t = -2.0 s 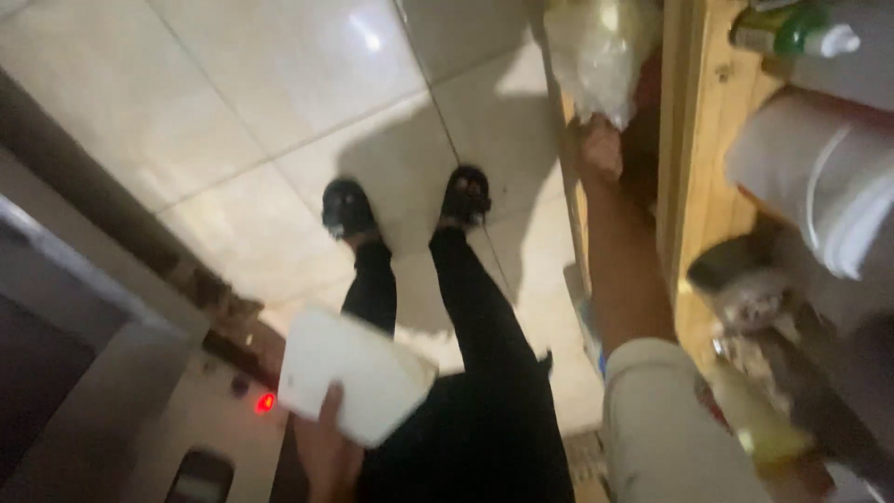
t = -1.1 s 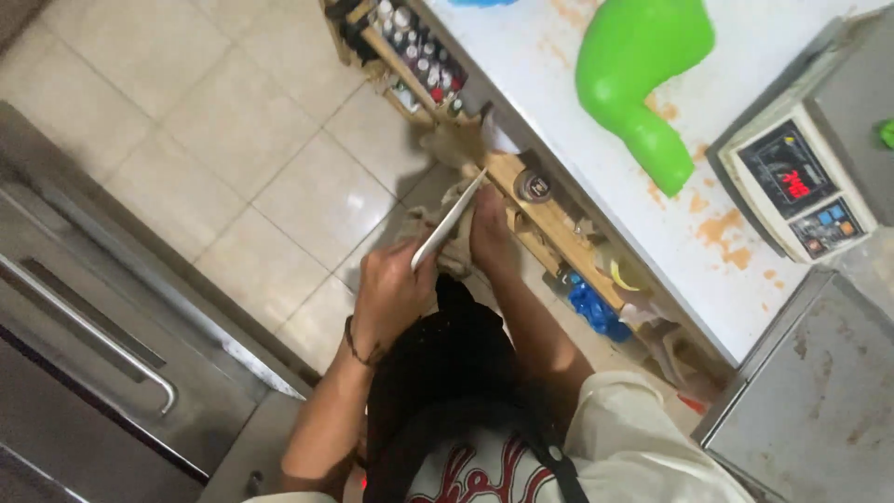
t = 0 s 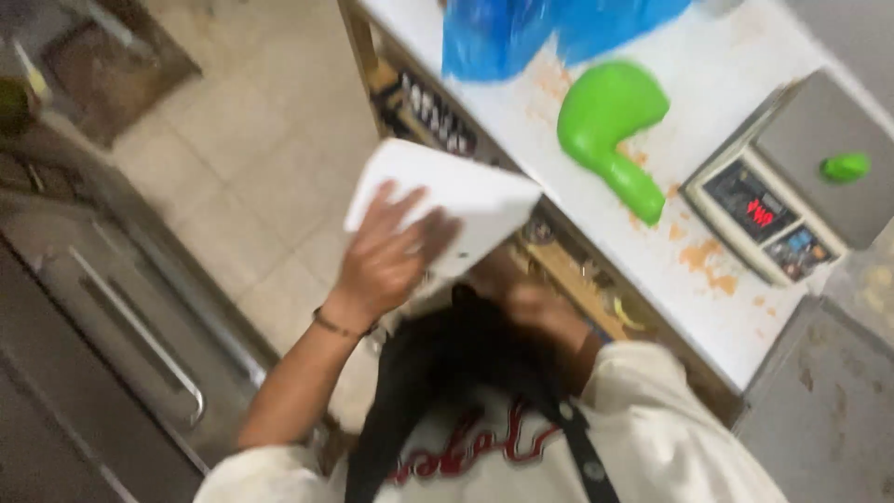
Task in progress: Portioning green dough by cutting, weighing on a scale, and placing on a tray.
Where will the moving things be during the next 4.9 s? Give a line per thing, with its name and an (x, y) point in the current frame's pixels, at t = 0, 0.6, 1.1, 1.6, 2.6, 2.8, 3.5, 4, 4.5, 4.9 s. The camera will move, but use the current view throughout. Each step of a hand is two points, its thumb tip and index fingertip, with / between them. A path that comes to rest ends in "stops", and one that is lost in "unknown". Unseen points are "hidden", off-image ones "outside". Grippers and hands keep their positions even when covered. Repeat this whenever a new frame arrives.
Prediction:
white plastic dough scraper: (447, 200) (382, 222) (391, 337) (374, 336) (656, 190) (687, 179) (690, 178) (688, 186) (676, 153) (696, 188)
beige wiping cloth: (440, 246) (439, 241) (481, 251) (478, 216) hidden hidden hidden hidden hidden hidden
green dough portion: (844, 168) (844, 168) (844, 168) (844, 168) (844, 168) (844, 168) (844, 168) (844, 168) (737, 222) (645, 225)
green dough portion: hidden hidden hidden hidden hidden hidden (660, 210) (806, 137) (814, 137) hidden
left hand: (439, 241)/(445, 224) (376, 229)/(364, 235) (376, 329)/(376, 337) (357, 331)/(357, 336) (655, 198)/(637, 164) (685, 182)/(681, 148) (669, 196)/(677, 170) (670, 196)/(680, 179) (668, 168)/(665, 148) (675, 189)/(683, 187)
right hand: (424, 236)/(428, 233) (518, 253)/(511, 263) (515, 261)/(518, 259) (465, 319)/(476, 308) (740, 229)/(750, 217) (729, 203)/(741, 195) (663, 204)/(680, 193) (788, 142)/(833, 130) (738, 213)/(742, 199) (650, 228)/(661, 215)

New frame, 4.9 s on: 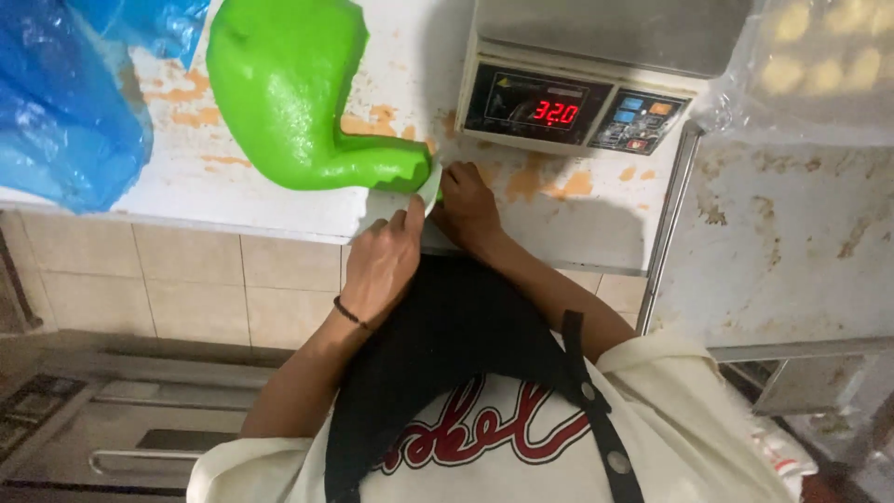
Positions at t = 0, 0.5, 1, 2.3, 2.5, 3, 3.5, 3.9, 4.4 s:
white plastic dough scraper: (429, 187) (433, 209) (396, 216) (428, 203) (413, 199) (411, 200) (450, 209) (432, 196) (411, 229)
green dough portion: (440, 193) (505, 166) (653, 24) (653, 24) (595, 91) (513, 185) (652, 186) (722, 157) (715, 161)
green dough portion: hidden hidden hidden (538, 16) outside outside outside outside outside
left hand: (403, 218)/(414, 199) (404, 242)/(412, 218) (383, 250)/(380, 213) (410, 232)/(413, 217) (400, 239)/(397, 204) (406, 236)/(391, 208) (438, 236)/(432, 209) (414, 240)/(412, 206) (396, 262)/(398, 242)
right hand: (445, 198)/(444, 180) (492, 168)/(503, 164) unknown

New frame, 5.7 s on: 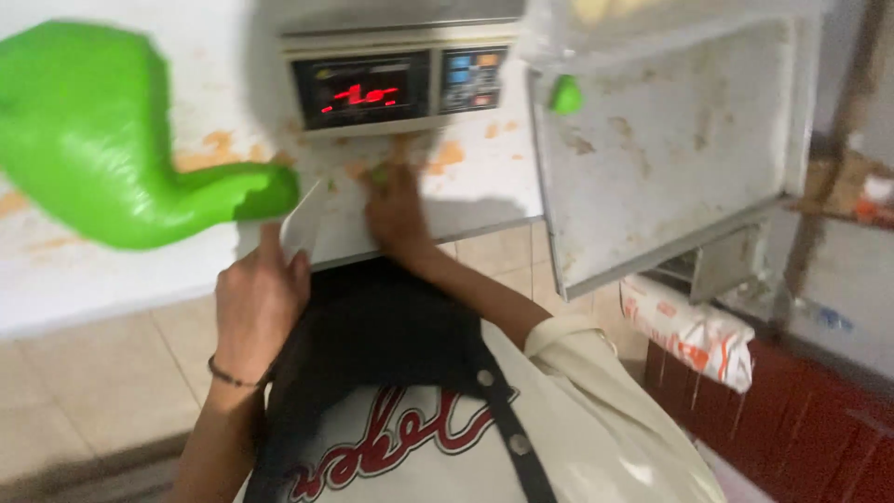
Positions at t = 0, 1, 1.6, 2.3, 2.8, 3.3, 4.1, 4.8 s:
white plastic dough scraper: (302, 224) (313, 255) (270, 261) (219, 295) (275, 199) (271, 219) (238, 213) (271, 239)
green dough portion: (377, 177) (561, 105) (561, 125) (560, 147) stops
green dough portion: hidden hidden hidden hidden (314, 200) (318, 223) outside outside
green dough portion: hidden hidden hidden hidden hidden hidden (273, 206) (439, 16)
left hand: (300, 260)/(279, 235) (305, 290)/(297, 268) (265, 298)/(259, 284) (224, 329)/(208, 327) (278, 243)/(271, 221) (272, 271)/(265, 254) (245, 257)/(237, 247) (262, 281)/(264, 274)
right hand: (372, 196)/(367, 179) (552, 112)/(562, 93) (559, 141)/(597, 132) (250, 220)/(242, 163) (314, 214)/(305, 185) (325, 238)/(317, 211) (278, 211)/(266, 185) (416, 55)/outside

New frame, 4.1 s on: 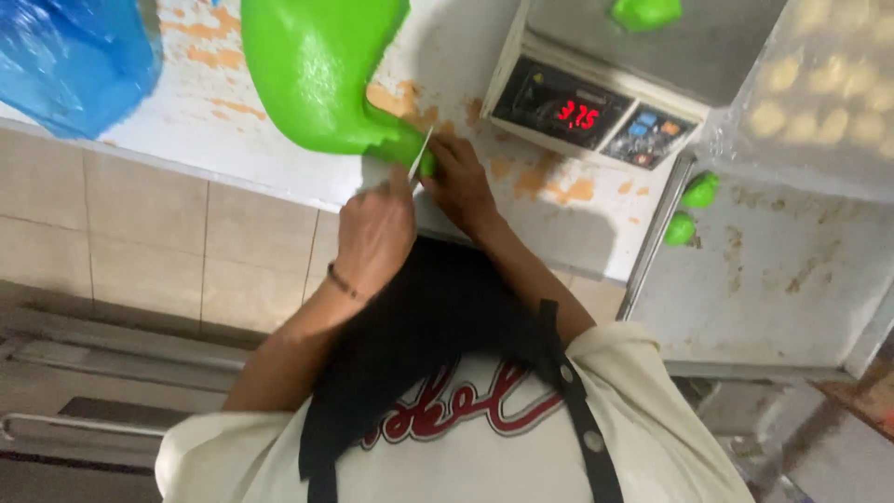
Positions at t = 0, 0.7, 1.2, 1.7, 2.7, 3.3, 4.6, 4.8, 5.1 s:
white plastic dough scraper: (419, 156) (423, 190) (420, 167) (440, 190) (398, 177) (408, 169) (422, 204) (426, 199) (425, 185)
green dough portion: (644, 11) (644, 11) (482, 147) hidden hidden hidden (636, 188) (709, 265) (668, 266)
green dough portion: (426, 163) (687, 77) (697, 63) (697, 63) (441, 173) (420, 171) (654, 296) stops
left hand: (403, 195)/(401, 184) (398, 221)/(401, 216) (404, 208)/(396, 202) (440, 212)/(439, 217) (390, 209)/(374, 199) (387, 196)/(387, 200) (414, 222)/(399, 186) (420, 216)/(412, 168) (415, 211)/(400, 192)
right hand: (422, 169)/(428, 143) (640, 98)/(707, 62) (469, 165)/(475, 138) (458, 197)/(469, 160) (443, 178)/(442, 152) (412, 167)/(423, 171) (622, 201)/(650, 143) (699, 262)/(724, 258) (686, 270)/(710, 276)

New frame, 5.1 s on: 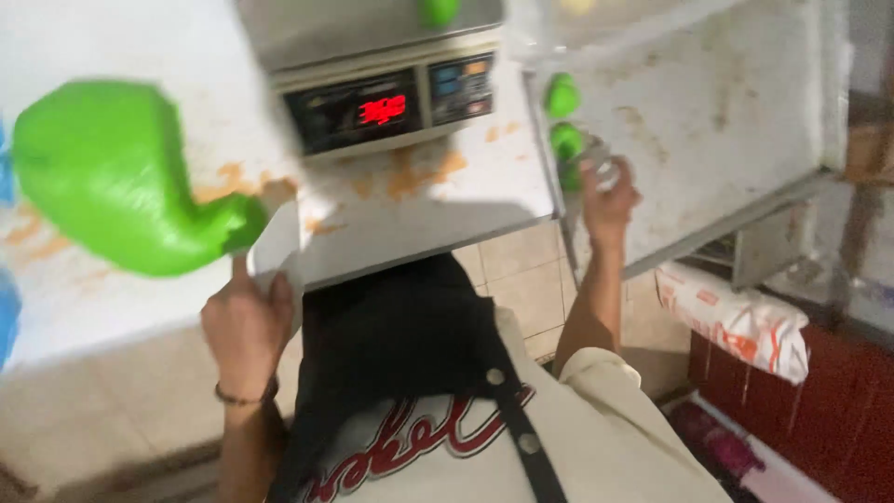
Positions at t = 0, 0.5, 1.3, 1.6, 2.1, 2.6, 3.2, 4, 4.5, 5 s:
white plastic dough scraper: (275, 251) (273, 263) (272, 262) (174, 292) (227, 230) (250, 265) (178, 227) (215, 279) (250, 254) (212, 244)
green dough portion: hidden hidden hidden hidden (265, 232) (300, 128) (322, 7) (322, 7) (291, 215) (326, 227)
green dough portion: hidden hidden hidden hidden hidden hidden (224, 237) (335, 98) outside outside
left hand: (280, 280)/(254, 272) (274, 303)/(252, 289) (277, 284)/(243, 268) (180, 313)/(148, 307) (245, 271)/(226, 256) (249, 310)/(235, 278) (186, 270)/(167, 247) (217, 310)/(201, 302) (254, 279)/(248, 276) (220, 281)/(201, 271)
right hand: (586, 170)/(612, 162) (409, 4)/outside (586, 198)/(619, 189) (282, 265)/(248, 227) (272, 240)/(246, 218) (288, 167)/(298, 108) (233, 246)/(200, 219) (334, 53)/outside (297, 225)/(284, 207) (333, 248)/(324, 213)

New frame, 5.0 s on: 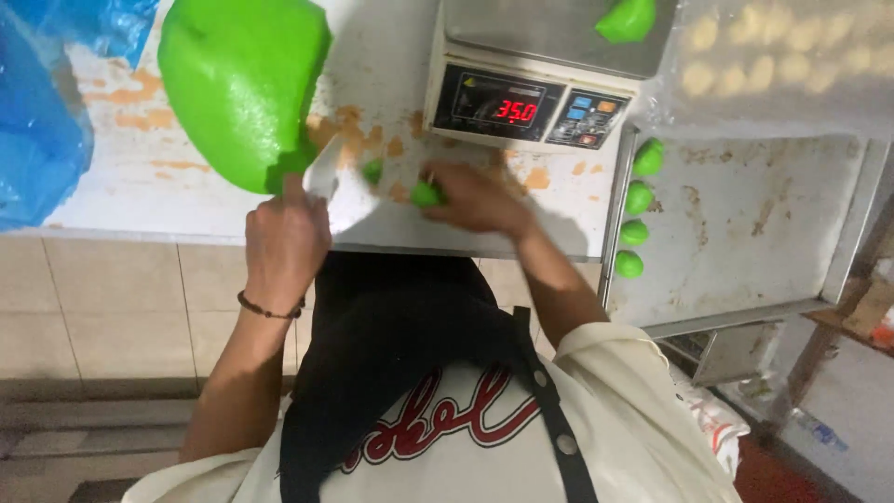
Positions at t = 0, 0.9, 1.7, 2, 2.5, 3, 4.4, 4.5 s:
white plastic dough scraper: (323, 170) (322, 214) (327, 224) (324, 211) (387, 225) (353, 205) (262, 236) (256, 248)
green dough portion: (426, 194) (556, 24) (441, 147) (412, 179) (409, 181) (406, 183) (546, 26) (546, 26)
green dough portion: (627, 18) (644, 207) (619, 297) stops
left hand: (315, 206)/(303, 191) (326, 206)/(292, 182) (326, 226)/(304, 202) (335, 225)/(308, 207) (395, 238)/(394, 235) (362, 229)/(339, 206) (262, 243)/(236, 240) (255, 249)/(230, 247)
right hand: (424, 215)/(424, 182) (623, 208)/(641, 182) unknown

